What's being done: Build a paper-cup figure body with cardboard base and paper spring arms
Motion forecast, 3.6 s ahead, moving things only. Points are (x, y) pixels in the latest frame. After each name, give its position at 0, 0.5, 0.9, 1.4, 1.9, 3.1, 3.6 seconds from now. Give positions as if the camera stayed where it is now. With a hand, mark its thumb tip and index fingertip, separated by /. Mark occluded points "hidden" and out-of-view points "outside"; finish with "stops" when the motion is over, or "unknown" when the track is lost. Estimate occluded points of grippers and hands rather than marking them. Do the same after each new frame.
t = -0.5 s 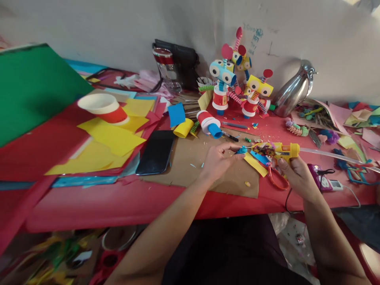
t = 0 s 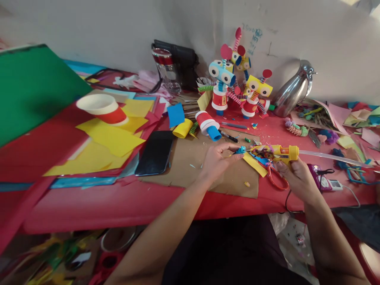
blue paper spring arm: (240, 150) (239, 149) (237, 146) (232, 141) (235, 143) (257, 131) (255, 131)
red paper cup figure body: (207, 123) (207, 123) (207, 123) (207, 123) (207, 123) (212, 122) (225, 134)
green paper spring arm: (194, 127) (194, 127) (194, 127) (194, 127) (194, 127) (196, 125) (204, 128)
yellow hot glue gun: (284, 153) (283, 150) (285, 138) (283, 144) stops
left hand: (245, 154)/(242, 150) (244, 153)/(241, 148) (242, 149)/(238, 145) (236, 144)/(234, 141) (237, 145)/(238, 145) (223, 124)/(212, 126) (232, 144)/(218, 133)
right hand: (272, 160)/(280, 170) (277, 156)/(280, 167) (278, 138)/(284, 145) (232, 149)/(231, 143) (233, 146)/(232, 141) (255, 131)/(254, 129) (254, 133)/(251, 131)

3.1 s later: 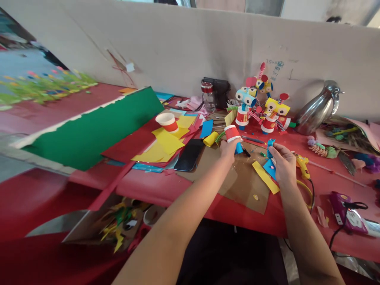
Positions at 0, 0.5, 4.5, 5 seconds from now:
blue paper spring arm: (270, 147) (268, 147) (254, 142) (257, 142)
red paper cup figure body: (233, 135) (241, 146) hidden (241, 145)
left hand: (241, 138)/(233, 139) (247, 157)/(236, 145) unknown
right hand: (268, 147)/(268, 145) (266, 148)/(264, 146) (252, 142)/(248, 139) (278, 135)/(272, 131)

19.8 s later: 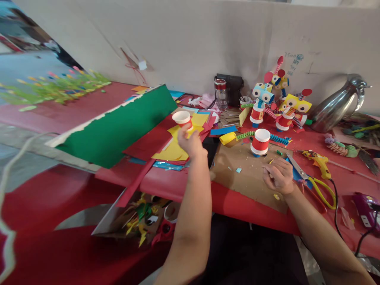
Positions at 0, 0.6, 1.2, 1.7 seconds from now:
red and white paper cup: (183, 120) (183, 120) (183, 120) (204, 109)
left hand: (194, 133)/(188, 126) (190, 154)/(189, 145) (183, 129)/(180, 122) (205, 117)/(203, 111)

